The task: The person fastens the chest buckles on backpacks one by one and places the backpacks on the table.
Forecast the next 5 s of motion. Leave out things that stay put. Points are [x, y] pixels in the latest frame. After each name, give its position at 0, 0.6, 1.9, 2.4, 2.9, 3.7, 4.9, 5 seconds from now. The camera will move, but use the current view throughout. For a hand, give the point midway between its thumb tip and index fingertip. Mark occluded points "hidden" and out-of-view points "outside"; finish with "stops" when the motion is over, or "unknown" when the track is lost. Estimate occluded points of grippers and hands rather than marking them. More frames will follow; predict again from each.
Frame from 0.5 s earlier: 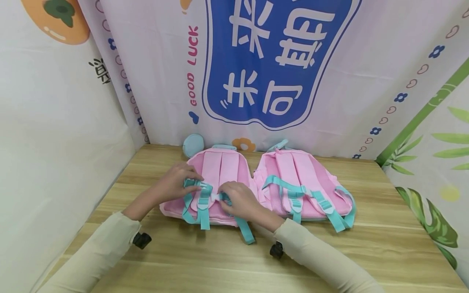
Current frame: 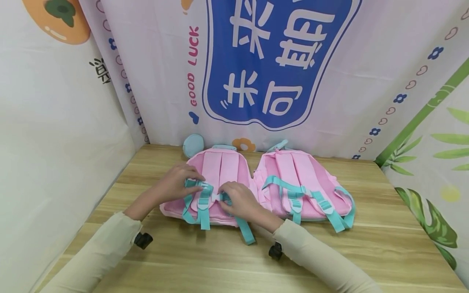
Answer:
left hand: [198, 187] [201, 185] [206, 185] [209, 187] stops
right hand: [213, 197] [214, 195] [219, 191] stops

